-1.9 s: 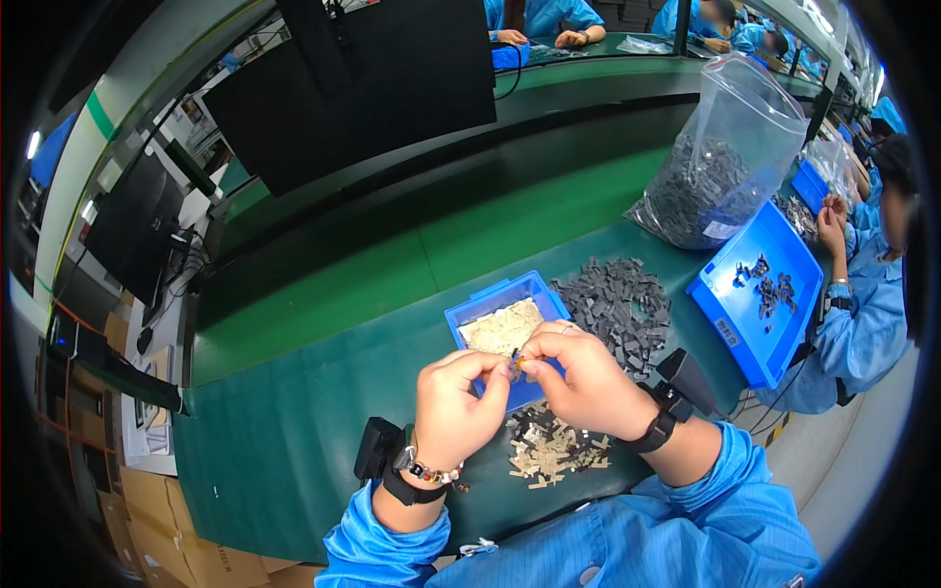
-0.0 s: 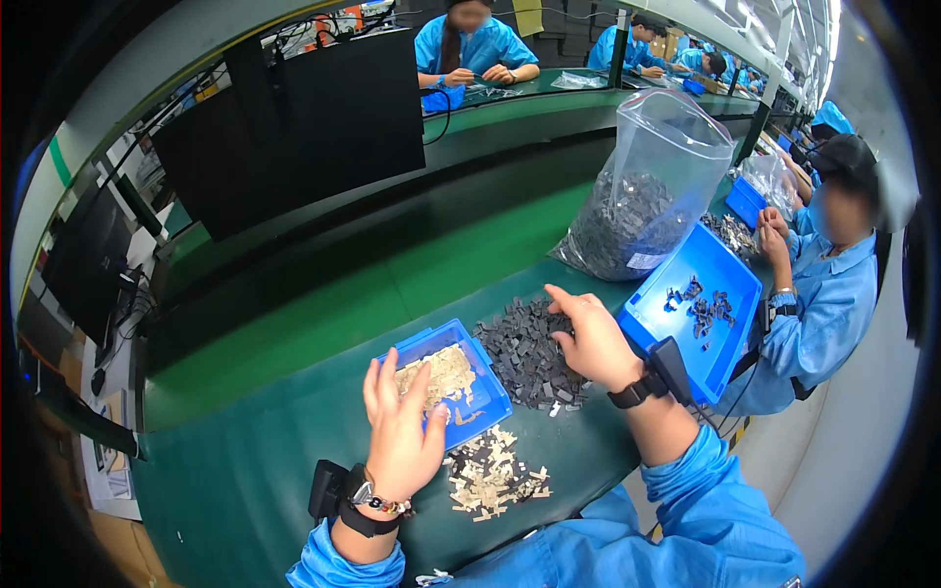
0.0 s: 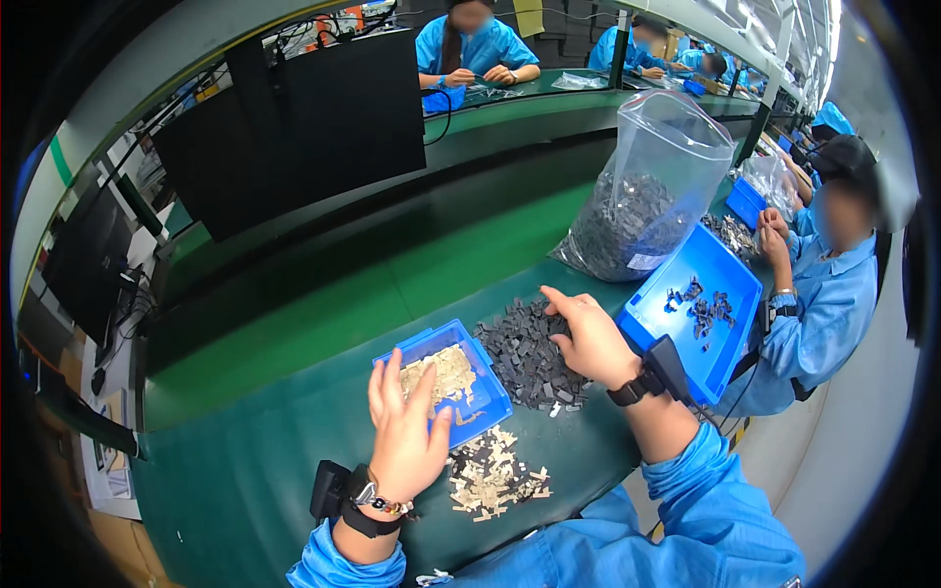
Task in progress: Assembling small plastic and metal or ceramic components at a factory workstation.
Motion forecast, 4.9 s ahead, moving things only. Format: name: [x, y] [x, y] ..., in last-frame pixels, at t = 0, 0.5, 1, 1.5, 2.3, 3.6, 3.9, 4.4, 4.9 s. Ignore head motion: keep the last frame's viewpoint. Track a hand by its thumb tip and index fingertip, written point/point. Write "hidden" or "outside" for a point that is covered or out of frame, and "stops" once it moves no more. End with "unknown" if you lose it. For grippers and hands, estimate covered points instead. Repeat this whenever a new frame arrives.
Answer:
small dark gray plastic piece: hidden [484, 404] [465, 418] [465, 416] [474, 425] [595, 355] hidden hidden hidden
left hand: [444, 414]/[431, 371] [472, 426]/[475, 407] [444, 420]/[451, 417] unknown
right hand: [559, 336]/[545, 293] [488, 421]/[487, 350] [481, 416]/[476, 416] [477, 421]/[473, 416] [481, 430]/[484, 430] [589, 362]/[591, 354] [690, 328]/[695, 299] [553, 478]/[547, 470] [555, 467]/[546, 457]

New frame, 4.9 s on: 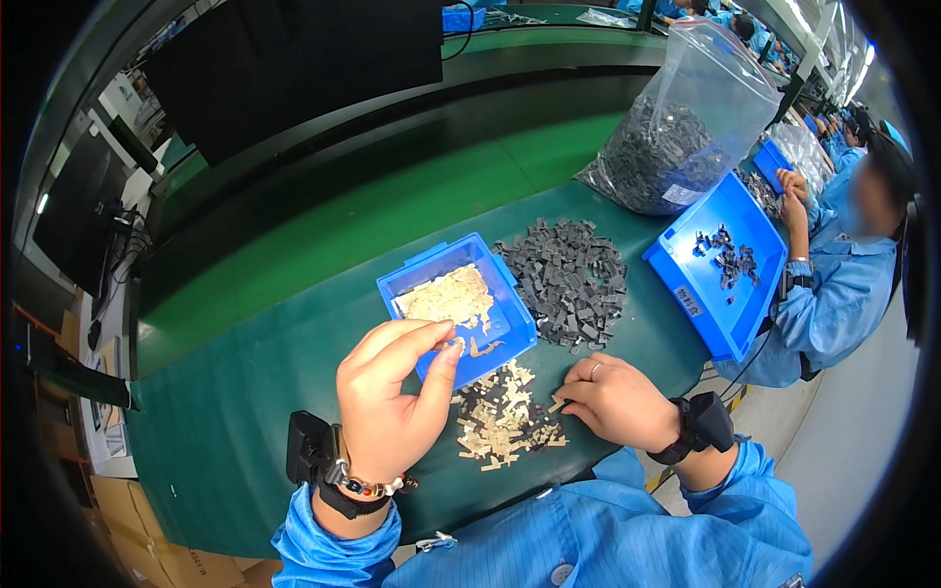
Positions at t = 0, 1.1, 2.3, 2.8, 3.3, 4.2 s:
small black and tan adhesive strip: [557, 406] [468, 342] [446, 328] [445, 326] [457, 333] [458, 327]
left hand: [448, 348]/[446, 328] [469, 355]/[482, 349] [433, 335]/[439, 339] [434, 338]/[440, 338] [450, 344]/[455, 343] [449, 345]/[455, 338]
right hand: [571, 412]/[562, 401] [483, 357]/[476, 337] [467, 338]/[466, 332] [491, 326]/[482, 314] [471, 338]/[462, 333] [470, 342]/[467, 342]

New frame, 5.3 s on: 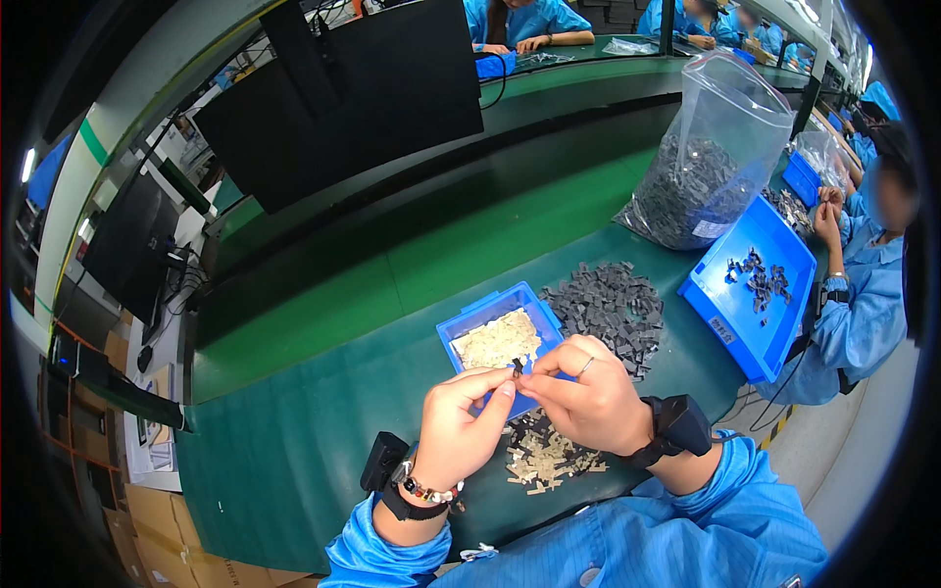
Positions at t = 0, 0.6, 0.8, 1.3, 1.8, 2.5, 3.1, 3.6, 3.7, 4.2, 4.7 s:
small black and tan adhesive strip: [516, 367] [535, 390] [555, 408] [536, 383] [540, 381] [542, 376] [544, 372] [543, 373] [542, 372] hidden hidden
small dark gray plastic piece: hidden hidden hidden hidden [644, 344] [576, 384] [533, 379] [534, 379] [533, 379] [539, 391] [539, 399]
left hand: [508, 385]/[514, 373] [533, 408]/[533, 396] [552, 422]/[550, 415] [532, 414]/[526, 392] [534, 406]/[530, 389] [554, 406]/[560, 387] [508, 392]/[519, 382] [511, 391]/[521, 383] [510, 392]/[522, 382] [518, 402]/[523, 392] [521, 394]/[522, 391]
right hand: [537, 392]/[529, 384] [578, 395]/[579, 391] [560, 420]/[557, 408] [617, 360]/[616, 350] [643, 351]/[638, 324] [587, 398]/[583, 355] [545, 384]/[545, 387] [542, 387]/[540, 386] [541, 385]/[541, 386] [551, 394]/[556, 393] [542, 412]/[530, 388]

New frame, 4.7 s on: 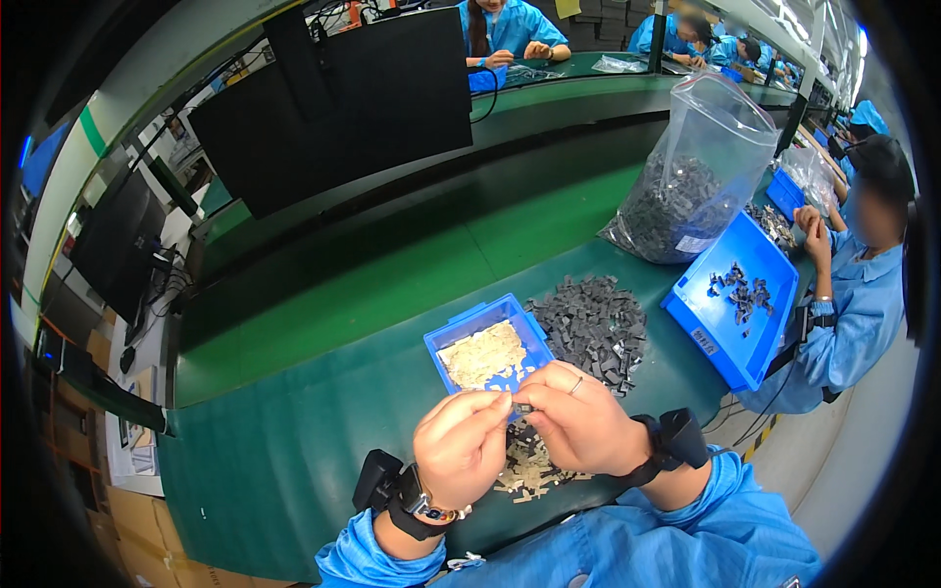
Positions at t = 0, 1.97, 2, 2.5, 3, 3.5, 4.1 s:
small black and tan adhesive strip: hidden hidden hidden hidden [547, 434] [539, 413] [511, 396]
left hand: [504, 404]/[506, 401] [463, 399]/[486, 382] [463, 400]/[486, 382] [469, 401]/[495, 382] [479, 406]/[503, 385] [521, 417]/[525, 402] [500, 405]/[506, 402]
right hand: [525, 422]/[513, 398] [563, 430]/[559, 423] [563, 430]/[560, 424] [568, 434]/[563, 428] [565, 447]/[562, 441] [547, 411]/[541, 409] [532, 403]/[517, 396]

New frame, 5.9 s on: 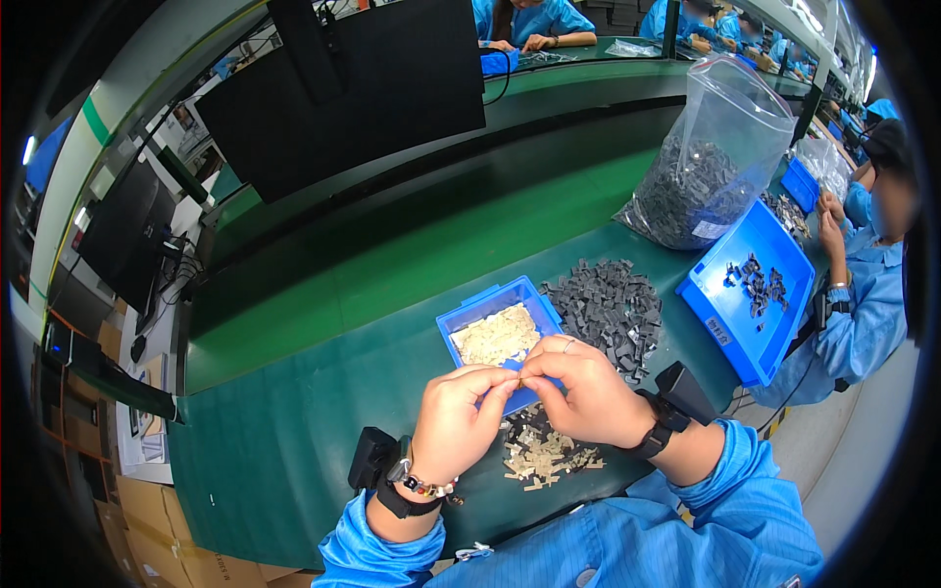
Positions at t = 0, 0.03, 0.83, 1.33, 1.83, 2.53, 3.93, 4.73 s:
small black and tan adhesive strip: [519, 376] [519, 376] [516, 380] [518, 377] [525, 381] [501, 367] hidden [553, 385]
left hand: [508, 381]/[512, 376] [509, 382]/[513, 377] [504, 381]/[509, 378] [501, 372]/[504, 378] [516, 383]/[519, 391] [494, 372]/[495, 375] [528, 392]/[533, 367] [529, 398]/[515, 410]
right hand: [534, 381]/[528, 381] [535, 381]/[528, 381] [534, 387]/[528, 383] [560, 386]/[547, 377] [552, 392]/[537, 381] [634, 338]/[633, 328] [561, 392]/[567, 351] [557, 401]/[555, 400]

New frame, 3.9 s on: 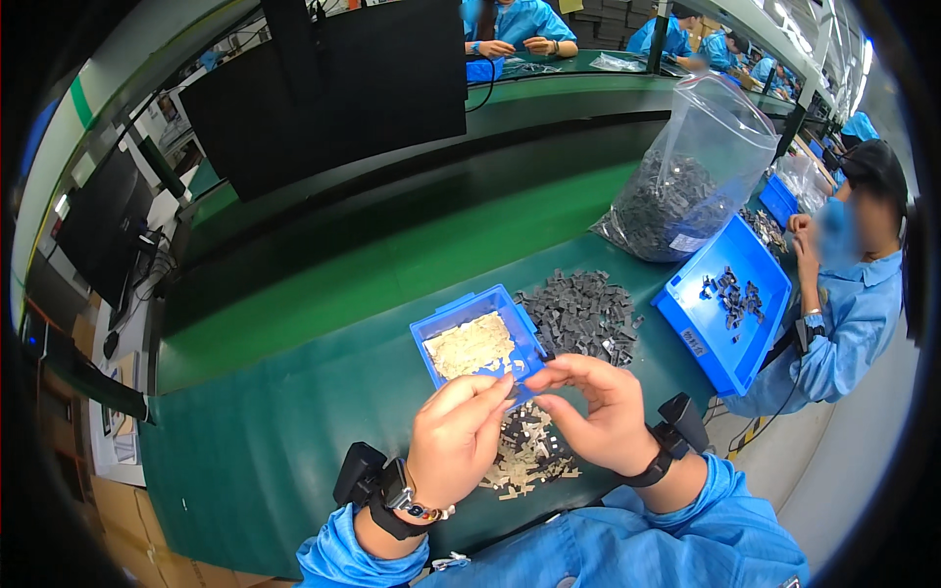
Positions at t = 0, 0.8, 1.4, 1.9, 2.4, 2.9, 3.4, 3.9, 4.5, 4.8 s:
small dark gray plastic piece: [523, 391] [520, 402] [521, 403] [523, 417] [544, 406] [554, 425] hidden hidden hidden hidden
left hand: [503, 401]/[509, 376] [504, 407]/[491, 419] [506, 408]/[487, 422] [519, 418]/[500, 427] [537, 411]/[515, 418] [544, 438]/[529, 441] [474, 403]/[455, 422] outside outside outside
right hand: [537, 402]/[544, 360] [533, 410]/[530, 409] [533, 408]/[530, 407] [536, 409]/[553, 410] [552, 408]/[542, 404] [549, 430]/[549, 425] [725, 322]/[724, 303] [556, 425]/[548, 416] [552, 428]/[550, 426] [558, 428]/[554, 424]

